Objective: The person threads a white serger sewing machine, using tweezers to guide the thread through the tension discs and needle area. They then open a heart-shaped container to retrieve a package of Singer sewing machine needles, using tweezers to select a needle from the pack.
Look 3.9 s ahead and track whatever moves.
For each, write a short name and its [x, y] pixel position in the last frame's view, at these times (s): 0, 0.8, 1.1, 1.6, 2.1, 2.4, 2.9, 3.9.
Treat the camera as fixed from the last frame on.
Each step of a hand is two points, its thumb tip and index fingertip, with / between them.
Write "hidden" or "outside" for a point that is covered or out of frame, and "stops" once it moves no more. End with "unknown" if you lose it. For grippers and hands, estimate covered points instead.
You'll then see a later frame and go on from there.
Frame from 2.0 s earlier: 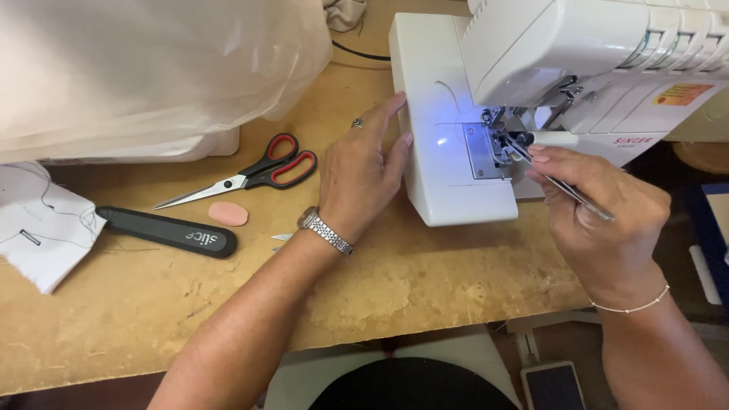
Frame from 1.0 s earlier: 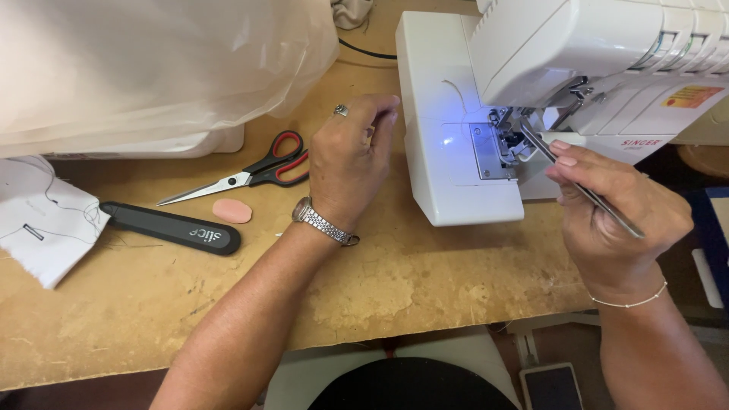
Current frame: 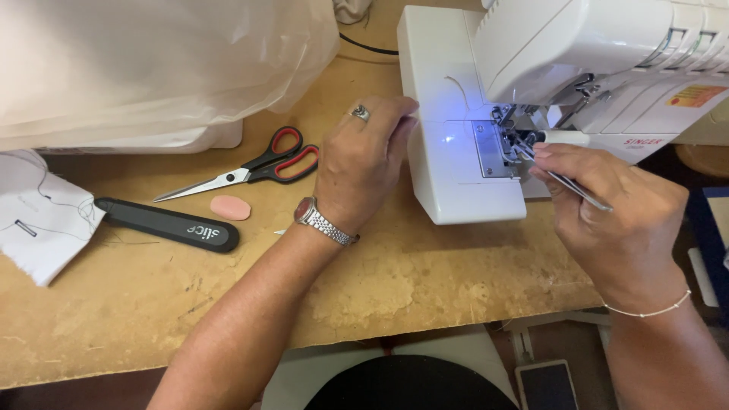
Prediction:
metal tweezers: [562, 179] [579, 164] [636, 173] [645, 256] [572, 194] [584, 178] [578, 179] [570, 199]
left hand: [404, 115]/[409, 109] [379, 108]/[388, 107] [385, 108]/[386, 98] [403, 110]/[414, 108] [407, 125]/[415, 119] [401, 122]/[411, 117] [410, 124]/[415, 118] [398, 120]/[409, 116]
right hand: [535, 157]/[543, 156] [545, 149]/[562, 145] [633, 174]/[654, 171] [561, 243]/[563, 227] [527, 182]/[529, 188] [535, 172]/[537, 174] [538, 181]/[545, 173] [553, 187]/[546, 189]

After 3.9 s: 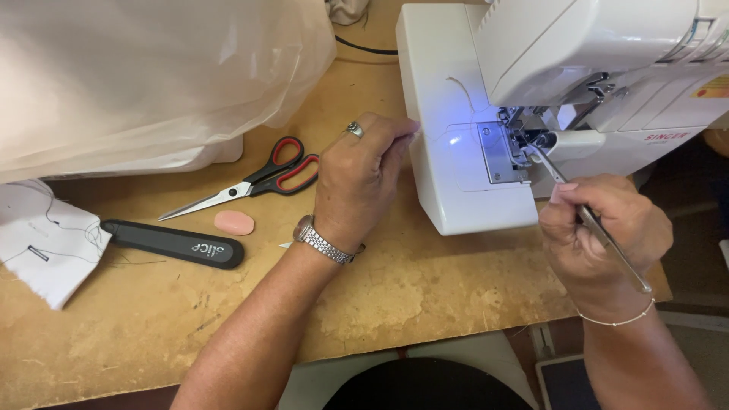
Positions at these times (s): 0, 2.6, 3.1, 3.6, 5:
metal tweezers: [583, 213] hidden hidden [543, 241] [543, 241]

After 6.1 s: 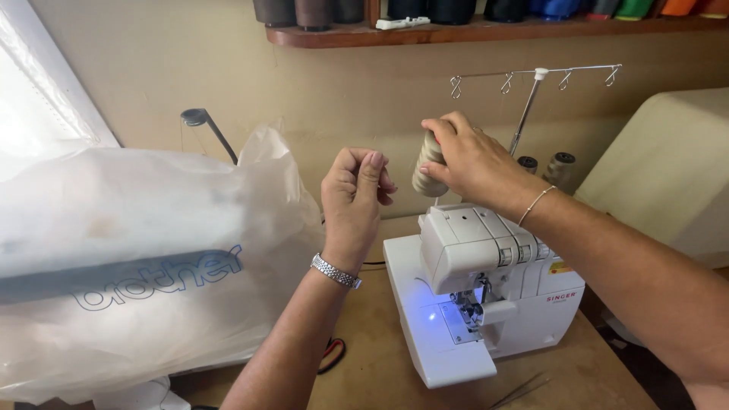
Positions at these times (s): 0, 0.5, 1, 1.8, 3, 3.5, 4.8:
beige thread cone with red core: [433, 163] [437, 190] stops
left hand: [372, 154]/[384, 165] [410, 154]/[415, 159] [445, 153]/[443, 154] [432, 113]/[427, 115] [448, 100]/[445, 102] [449, 99]/[449, 100] [496, 184]/[482, 205]
right hand: [426, 167]/[428, 125] [447, 166]/[430, 147] [462, 170]/[459, 165] [526, 162]/[514, 170] [456, 107]/[477, 90] [470, 92]/[476, 92] [475, 258]/[481, 254]

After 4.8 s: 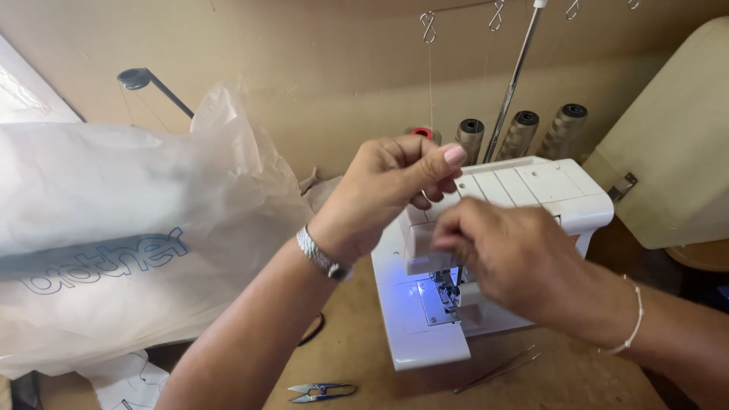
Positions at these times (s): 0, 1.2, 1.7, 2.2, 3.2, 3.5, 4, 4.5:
left hand: [459, 153]/[444, 180] [401, 140]/[373, 111] [407, 171]/[405, 178] [400, 201]/[410, 207] [461, 218]/[472, 191] [462, 241]/[470, 209] [467, 275]/[470, 258] [466, 284]/[471, 275]
right hand: [440, 241]/[448, 237] [465, 130]/[448, 128] [458, 167]/[453, 175] [490, 197]/[471, 203] [481, 168]/[475, 181] [475, 161]/[478, 176] [477, 175]/[478, 185] [481, 176]/[471, 187]

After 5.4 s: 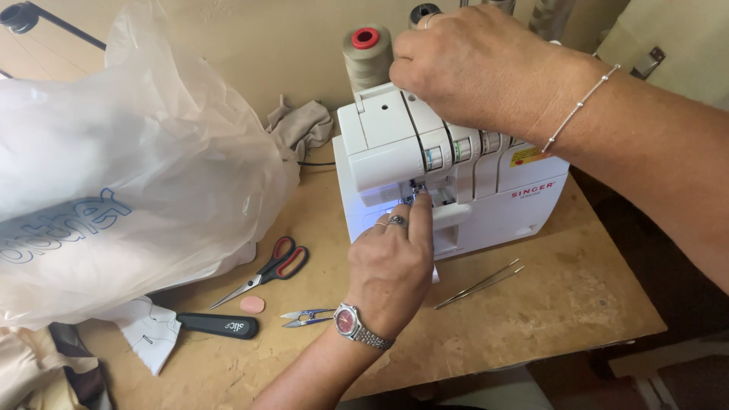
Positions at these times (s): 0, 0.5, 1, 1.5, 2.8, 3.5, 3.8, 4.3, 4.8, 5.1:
left hand: [405, 220]/[420, 195] [419, 238]/[425, 203] [406, 216]/[429, 237] [422, 216]/[433, 233] [401, 246]/[402, 235] [356, 193]/[368, 196] [329, 221]/[348, 215] [304, 233]/[306, 226] [304, 247]/[305, 240] [305, 253]/[305, 245]
right hand: [433, 69]/[432, 81] [441, 66]/[436, 92] [449, 76]/[440, 96] [471, 207]/[454, 207] [448, 223]/[443, 219] [426, 177]/[443, 186] [436, 199]/[452, 206] [459, 269]/[475, 270] [492, 282]/[501, 279] [488, 277]/[491, 280]

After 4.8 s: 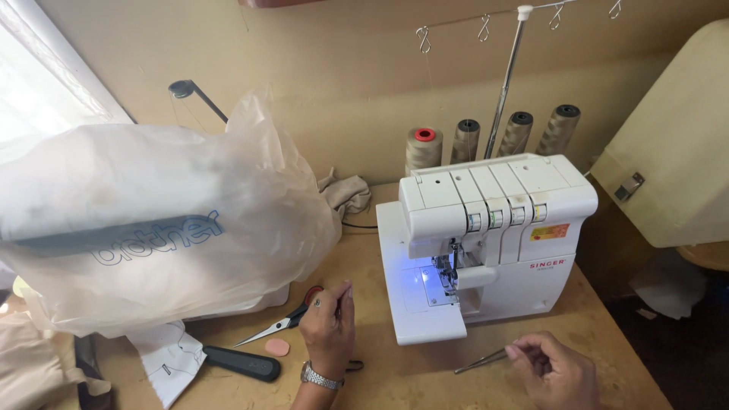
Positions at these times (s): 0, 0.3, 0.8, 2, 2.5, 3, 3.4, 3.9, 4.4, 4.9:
left hand: [346, 291]/[347, 284] [344, 297]/[345, 290] [342, 295]/[341, 291] [321, 291]/[325, 289] [321, 292]/[324, 291] [332, 314]/[321, 295] [342, 274]/[332, 290] [385, 175]/[381, 190] [425, 302]/[406, 279] [414, 281]/[413, 286]
right hand: [509, 349]/[517, 348] [503, 350]/[505, 353] [504, 346]/[507, 350] [503, 349]/[509, 352] [502, 349]/[508, 351] [503, 352]/[508, 354] [518, 352]/[519, 353] [538, 195]/[532, 179] [437, 160]/[440, 157] [465, 155]/[470, 156]

